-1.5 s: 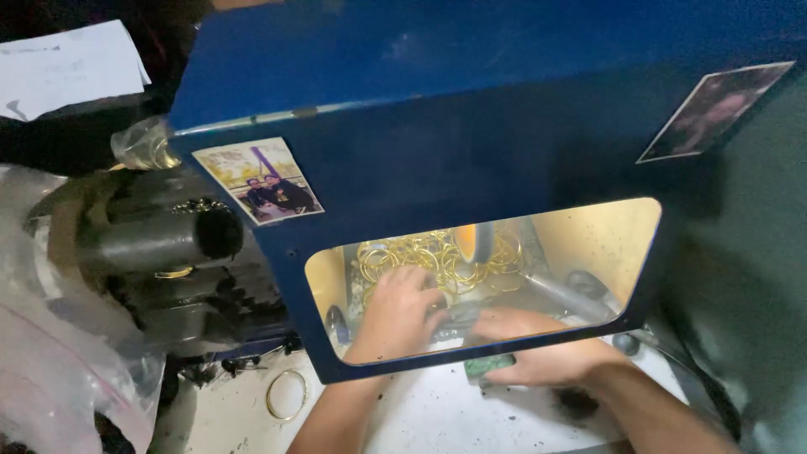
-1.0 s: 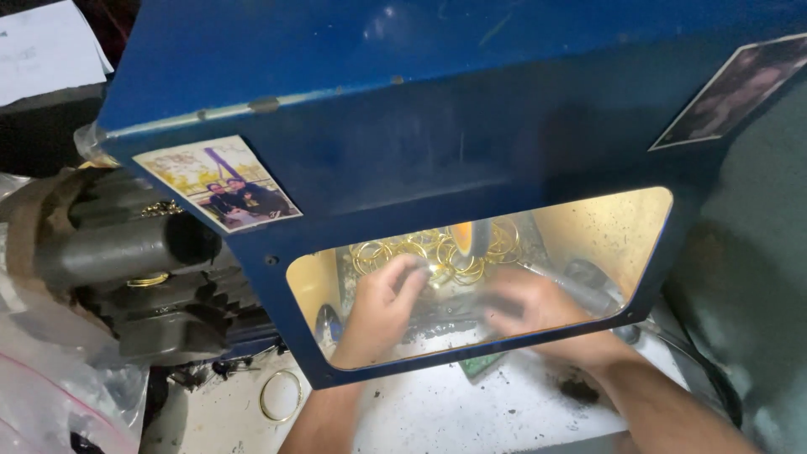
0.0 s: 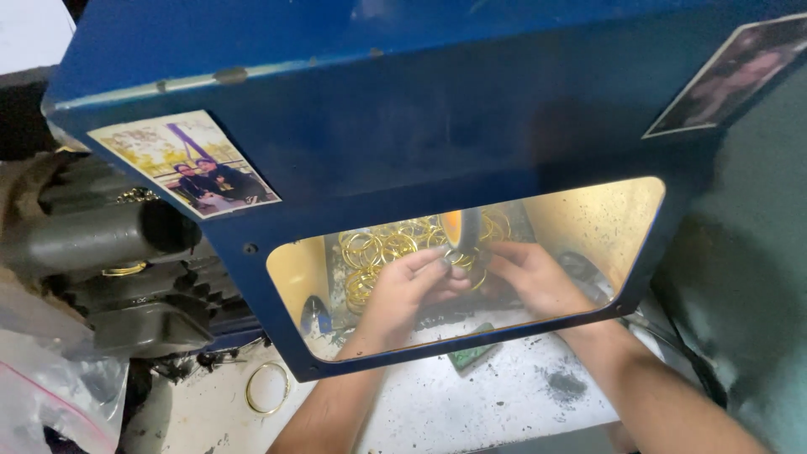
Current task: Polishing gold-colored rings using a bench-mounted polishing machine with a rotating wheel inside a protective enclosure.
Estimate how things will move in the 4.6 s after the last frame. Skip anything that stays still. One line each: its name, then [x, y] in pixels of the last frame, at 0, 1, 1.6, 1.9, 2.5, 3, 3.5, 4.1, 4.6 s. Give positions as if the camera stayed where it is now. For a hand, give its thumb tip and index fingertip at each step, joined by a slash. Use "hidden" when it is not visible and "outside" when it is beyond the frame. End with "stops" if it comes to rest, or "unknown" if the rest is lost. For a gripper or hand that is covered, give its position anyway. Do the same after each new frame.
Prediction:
left hand: [449, 264]/[455, 253] [452, 267]/[456, 263] [452, 268]/[458, 269] [448, 259]/[457, 261] [439, 255]/[451, 252] [445, 271]/[455, 266] [437, 260]/[445, 255] [456, 272]/[454, 267] [447, 252]/[456, 244]
right hand: [482, 259]/[470, 261] [483, 253]/[468, 264] [474, 250]/[460, 257] [476, 248]/[459, 256] [465, 246]/[449, 252] [476, 255]/[459, 250] [478, 258]/[461, 250] [457, 290]/[453, 280] [477, 245]/[461, 239]

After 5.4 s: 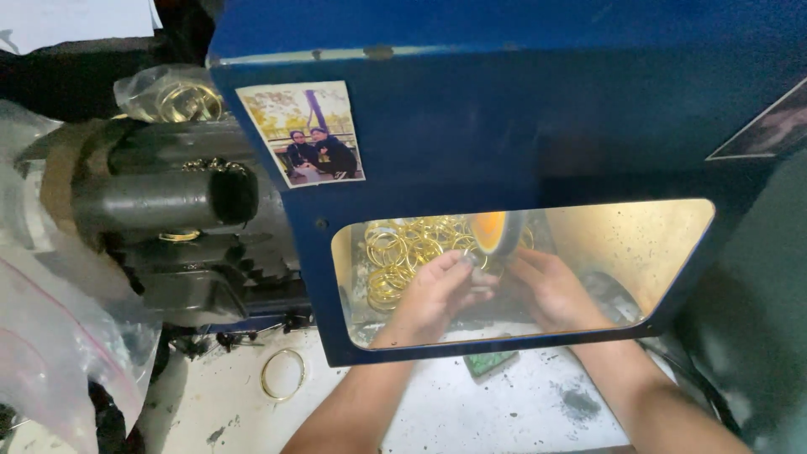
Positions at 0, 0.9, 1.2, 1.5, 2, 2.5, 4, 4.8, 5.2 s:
green polishing compound block: [489, 357] [489, 357] [489, 357] [489, 357] [489, 357] [489, 357] [485, 303] [491, 337] [491, 337]
gold-colored bangle ring: [485, 269] [491, 280] [491, 281] [479, 267] [490, 281] [473, 275] [432, 253] [490, 266] [494, 265]
left hand: [472, 261]/[480, 262] [478, 281]/[486, 279] [478, 280]/[491, 276] [472, 272]/[479, 266] [480, 281]/[483, 267] [478, 283]/[474, 275] [442, 252]/[444, 245] [475, 261]/[483, 258] [477, 259]/[483, 255]
right hand: [501, 257]/[482, 254] [503, 264]/[487, 260] [503, 266]/[492, 259] [499, 262]/[480, 257] [502, 266]/[488, 273] [495, 321]/[487, 272] [484, 321]/[476, 291] [503, 267]/[494, 254] [509, 263]/[498, 258]

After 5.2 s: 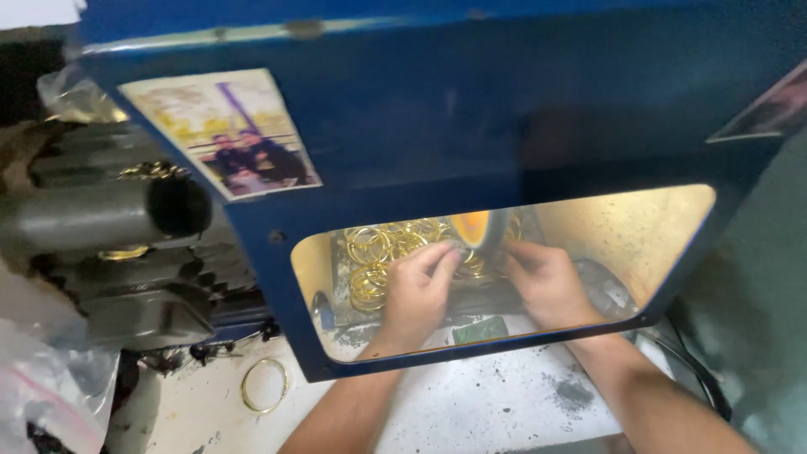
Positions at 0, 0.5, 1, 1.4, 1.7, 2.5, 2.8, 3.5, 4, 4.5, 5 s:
left hand: [462, 254]/[468, 249] [471, 278]/[470, 269] [467, 256]/[470, 255] [463, 268]/[466, 262] [453, 255]/[458, 252] [465, 265]/[466, 262] [455, 249]/[456, 252] [466, 258]/[469, 260] [468, 255]/[473, 262] [468, 260]/[472, 269] [473, 262]/[475, 281]
right hand: [496, 255]/[484, 251] [503, 277]/[493, 271] [499, 257]/[486, 240] [503, 262]/[488, 248] [488, 260]/[475, 250] [498, 264]/[488, 254] [488, 257]/[476, 259] [469, 298]/[467, 269] [475, 284]/[475, 269] [474, 281]/[475, 268] [480, 285]/[478, 275]

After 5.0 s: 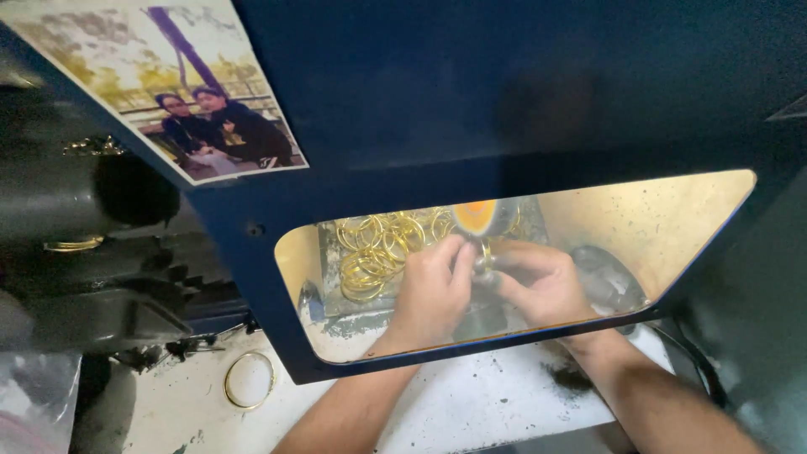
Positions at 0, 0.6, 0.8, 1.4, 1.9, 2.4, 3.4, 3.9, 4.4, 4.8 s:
gold-colored bangle ring: [484, 257] [481, 256] [485, 260] [487, 257] [483, 321] [482, 329] [486, 261] [479, 261] stops
left hand: [470, 249]/[472, 268] [463, 251]/[468, 267] [464, 254]/[471, 270] [470, 255]/[475, 269] [476, 318]/[481, 304] [477, 329]/[484, 313] [472, 252]/[470, 267] [463, 255]/[465, 284] [464, 260]/[466, 282] [460, 264]/[470, 288]
right hand: [479, 274]/[476, 263] [477, 262]/[474, 253] [478, 262]/[477, 255] [479, 266]/[477, 259] [503, 348]/[504, 362] [491, 352]/[506, 362] [477, 285]/[468, 267] [477, 262]/[470, 263] stops

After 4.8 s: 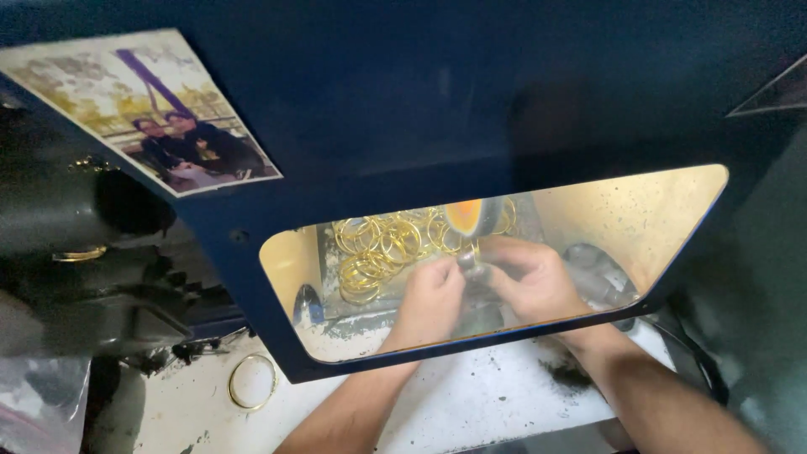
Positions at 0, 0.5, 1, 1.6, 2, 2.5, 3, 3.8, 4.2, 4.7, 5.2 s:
left hand: [457, 264]/[467, 288] [458, 268]/[470, 287] [463, 269]/[477, 289] [470, 263]/[488, 278] [467, 270]/[481, 285] [472, 268]/[487, 280] [465, 278]/[469, 258] [454, 266]/[455, 257] [448, 239]/[451, 237] [449, 236]/[446, 240] [452, 272]/[451, 257]
right hand: [467, 265]/[460, 261] [470, 260]/[464, 258] [468, 276]/[465, 260] [473, 265]/[476, 263] [467, 259]/[469, 261] [472, 259]/[477, 253] [490, 295]/[485, 299] [493, 262]/[481, 247] [489, 244]/[478, 232] [484, 243]/[478, 235] [492, 276]/[482, 269]

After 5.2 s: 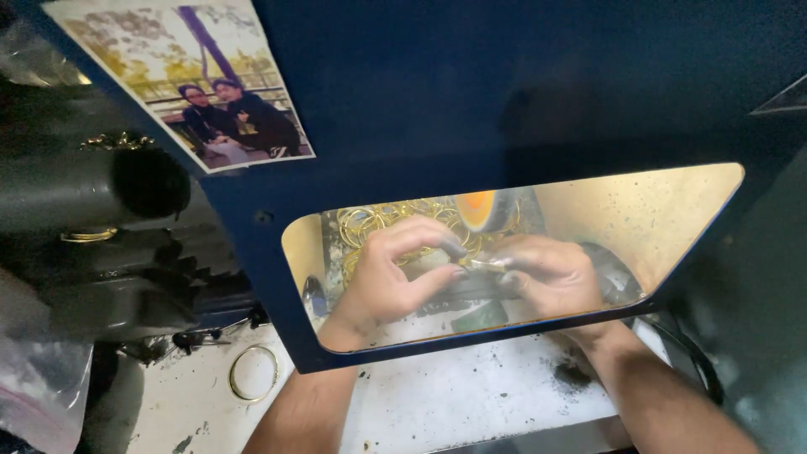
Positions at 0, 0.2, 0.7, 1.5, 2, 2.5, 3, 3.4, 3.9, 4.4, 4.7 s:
left hand: [462, 270]/[462, 254] [459, 267]/[461, 254] [456, 241]/[458, 230] [470, 240]/[458, 233] [471, 245]/[458, 243] [469, 242]/[454, 238] [470, 245]/[452, 244] [462, 241]/[443, 241] [471, 248]/[457, 242] [453, 263]/[462, 251] [454, 257]/[462, 249]
right hand: [501, 274]/[491, 267] [500, 276]/[489, 269] [481, 290]/[475, 269] [484, 273]/[480, 262] [481, 273]/[478, 256] [488, 275]/[481, 263] [484, 270]/[483, 257] [478, 258]/[475, 243] [492, 280]/[489, 266] [508, 261]/[491, 251] [504, 260]/[489, 244]

